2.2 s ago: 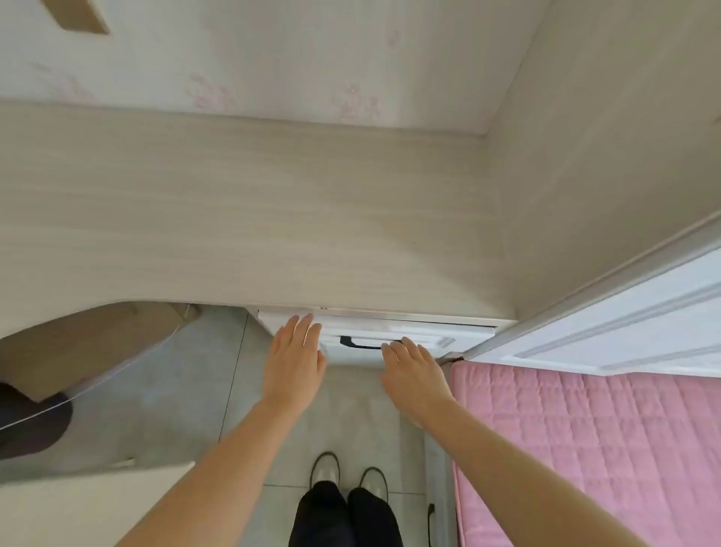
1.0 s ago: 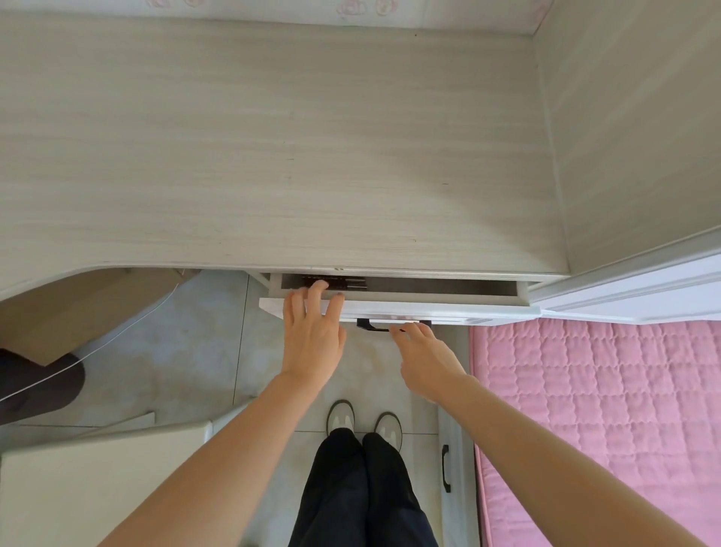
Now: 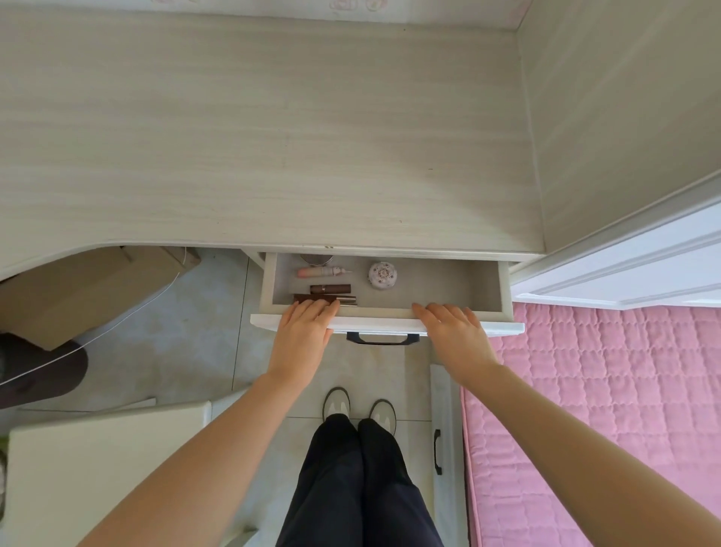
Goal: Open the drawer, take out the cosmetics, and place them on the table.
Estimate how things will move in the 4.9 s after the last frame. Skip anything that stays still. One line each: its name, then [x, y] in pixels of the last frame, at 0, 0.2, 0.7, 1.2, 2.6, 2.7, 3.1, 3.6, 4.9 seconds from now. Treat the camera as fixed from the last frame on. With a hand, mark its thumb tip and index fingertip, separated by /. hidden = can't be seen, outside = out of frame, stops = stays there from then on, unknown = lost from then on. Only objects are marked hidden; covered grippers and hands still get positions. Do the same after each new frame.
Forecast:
white drawer with black handle: [386, 300] [385, 307] [385, 328] [382, 334] [386, 362] stops
round silver compact with ring: [317, 257] [317, 257] [317, 257] [317, 257] [318, 310] [320, 310] [325, 314] [319, 307] [280, 125]
ornate blue and gold compact: hidden [394, 279] [394, 279] [394, 279] [386, 291] [384, 292] [387, 291] [388, 301] [334, 122]
left hand: [324, 337]/[332, 307] [323, 358]/[332, 328] [319, 414]/[328, 379] [323, 442]/[327, 406] [325, 321]/[304, 298] [327, 321]/[308, 300] [328, 320]/[315, 302] [324, 304]/[308, 292] [282, 115]/[268, 116]
right hand: [454, 354]/[425, 314] [454, 371]/[426, 334] [457, 428]/[425, 384] [442, 430]/[419, 399] [385, 307]/[408, 291] [387, 309]/[406, 290] [391, 306]/[397, 287] [391, 314]/[399, 291] [335, 121]/[345, 104]

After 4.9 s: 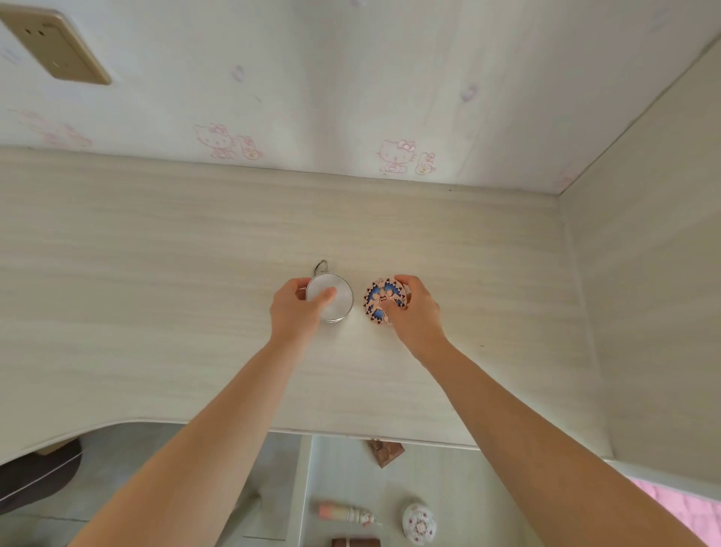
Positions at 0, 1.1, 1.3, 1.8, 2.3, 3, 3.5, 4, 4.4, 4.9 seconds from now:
round silver compact with ring: [329, 297] [334, 298] [333, 292] [328, 277] stops
ornate blue and gold compact: [386, 301] [387, 303] [385, 297] [381, 279] stops
square brown eyeshadow palette: [385, 451] [385, 451] [385, 451] [385, 451] [385, 451] [385, 451] [389, 442] [394, 464] [396, 504] [376, 530]
round white floral jar: [419, 522] [419, 522] [419, 522] [419, 522] [419, 522] [419, 522] [418, 521] [417, 539] [438, 543] outside
left hand: [332, 288]/[317, 282] [350, 321]/[337, 284] [344, 311]/[336, 281] [339, 301]/[328, 266] [349, 382]/[347, 352] [388, 488]/[393, 468] [390, 454]/[381, 424] [389, 470]/[389, 449] [402, 507]/[394, 486] [379, 526]/[366, 498]
right hand: [386, 298]/[395, 277] [377, 323]/[388, 284] [378, 316]/[385, 277] [376, 301]/[385, 258] [402, 399]/[414, 358] [433, 538]/[438, 499] [415, 525]/[429, 497] [411, 546]/[424, 514] [427, 546]/[434, 514] outside/[445, 525]

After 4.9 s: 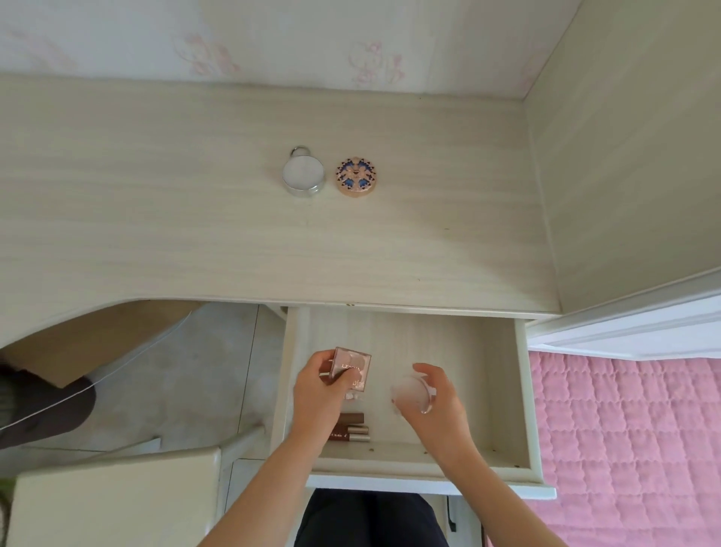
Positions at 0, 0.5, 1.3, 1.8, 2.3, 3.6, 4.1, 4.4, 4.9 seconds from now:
square brown eyeshadow palette: [350, 369] [312, 290] [307, 244] [306, 246] [307, 227] [306, 213] stops
round white floral jar: [412, 395] [380, 291] [348, 240] [351, 241] [348, 225] [349, 210] stops
pink tube with white bunny cap: [331, 388] [331, 388] [331, 388] [331, 388] [331, 388] [331, 388] [331, 388] [343, 394] [344, 396]
left hand: [354, 370]/[343, 352] [316, 293]/[305, 278] [311, 242]/[295, 238] [314, 255]/[306, 235] [315, 246]/[312, 225] [314, 365]/[320, 340] [330, 401]/[340, 379] [327, 394]/[338, 373] [326, 394]/[336, 386]
right hand: [396, 396]/[411, 367] [369, 294]/[379, 267] [346, 238]/[354, 223] [351, 239]/[360, 216] [346, 248]/[352, 211] [372, 355]/[370, 320] [368, 420]/[364, 399] [355, 425]/[353, 412] [365, 420]/[355, 406]

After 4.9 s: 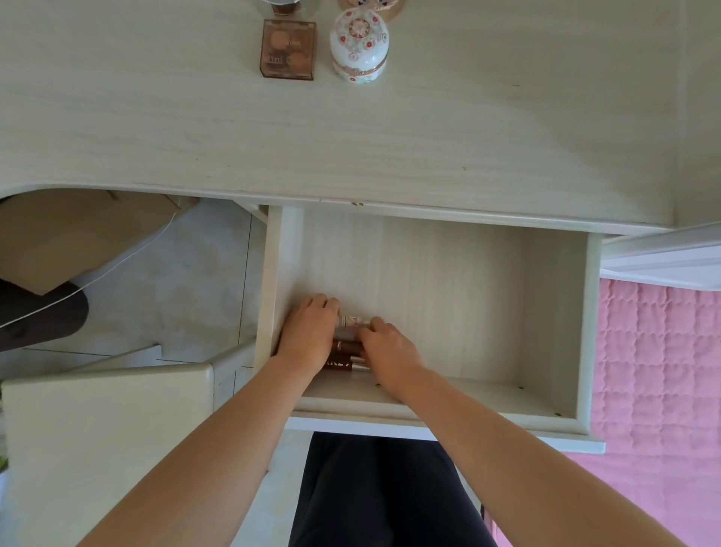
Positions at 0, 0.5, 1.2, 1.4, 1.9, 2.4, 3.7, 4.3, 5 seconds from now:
pink tube with white bunny cap: [346, 321] [343, 324] [344, 337] [343, 334] [339, 340] [341, 347] [338, 322] [391, 294] [445, 57]
short brown lipstick: [349, 345] [381, 347] [366, 346] [355, 351] [366, 363] [372, 361] [456, 340] [518, 296] [517, 63]
long brown lettered lip gloss tube: [341, 358] [341, 358] [341, 358] [338, 361] hidden hidden [352, 332] [418, 289] [465, 69]
long brown lettered lip gloss tube: [340, 365] [340, 365] [340, 365] [340, 365] [344, 369] [352, 370] [434, 339] [491, 294] [494, 68]
left hand: [324, 319]/[336, 309] [337, 338]/[336, 327] [321, 345]/[327, 343] [322, 347]/[326, 344] [324, 354]/[322, 352] [315, 349]/[321, 355] [350, 342]/[349, 342] [422, 301]/[423, 299] [469, 68]/[471, 62]
right hand: [370, 350]/[360, 333] [401, 354]/[389, 339] [371, 353]/[375, 343] [362, 358]/[369, 350] [377, 369]/[379, 364] [383, 373]/[387, 375] [464, 359]/[458, 358] [511, 322]/[503, 311] [508, 101]/[494, 91]

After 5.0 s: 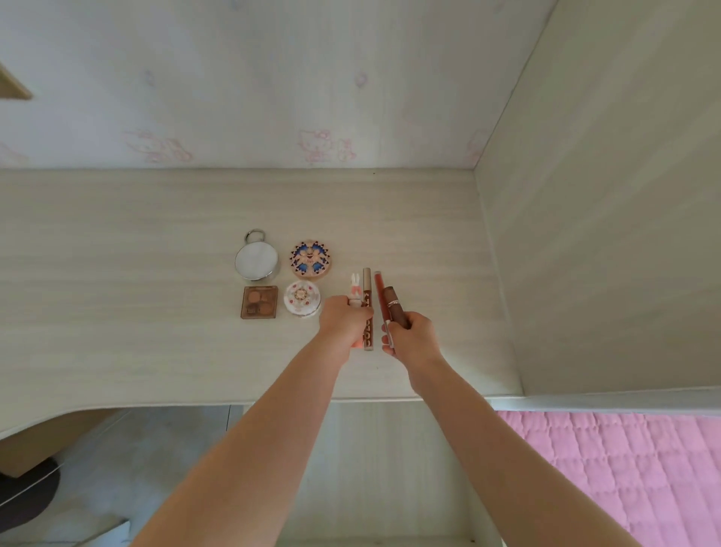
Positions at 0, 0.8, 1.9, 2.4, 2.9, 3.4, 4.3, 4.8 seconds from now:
white drawer with black handle: [372, 476] [372, 476] [372, 476] [372, 476] [372, 476] [372, 476] [370, 468] [370, 440]
pink tube with white bunny cap: [356, 300] [349, 273] [349, 273] [348, 286] stops
short brown lipstick: [395, 307] [380, 277] [375, 284] stops
long brown lettered lip gloss tube: [367, 309] [361, 276] [358, 281] [358, 287] stops
long brown lettered lip gloss tube: [384, 308] [369, 280] stops
left hand: [369, 310]/[368, 309] [356, 290]/[351, 286] [351, 294]/[344, 282] [347, 322]/[348, 297] [323, 460]/[322, 423] outside outside/[338, 531] [324, 501]/[338, 463]
right hand: [394, 329]/[386, 322] [381, 293]/[379, 290] [378, 292]/[381, 290] [391, 319]/[392, 300] [400, 458]/[393, 428] outside outside/[378, 520] [405, 508]/[377, 463]

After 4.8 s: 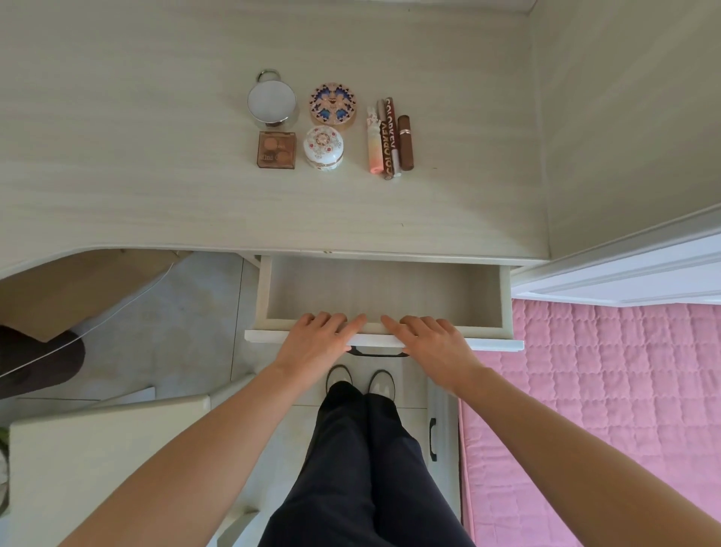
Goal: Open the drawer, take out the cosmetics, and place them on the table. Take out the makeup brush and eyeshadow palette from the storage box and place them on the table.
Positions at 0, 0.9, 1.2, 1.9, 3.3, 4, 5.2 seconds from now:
white drawer with black handle: [384, 307] [385, 292] [384, 293] [384, 279] [389, 272] stops
left hand: [341, 349]/[355, 318] [317, 312]/[319, 318] [317, 296]/[320, 303] [317, 269]/[325, 273] [332, 279]/[325, 265] [394, 361]/[401, 331] outside
right hand: [417, 359]/[393, 319] [435, 324]/[426, 320] [454, 306]/[447, 315] [445, 283]/[445, 279] [447, 279]/[444, 265] [450, 387]/[462, 358] outside

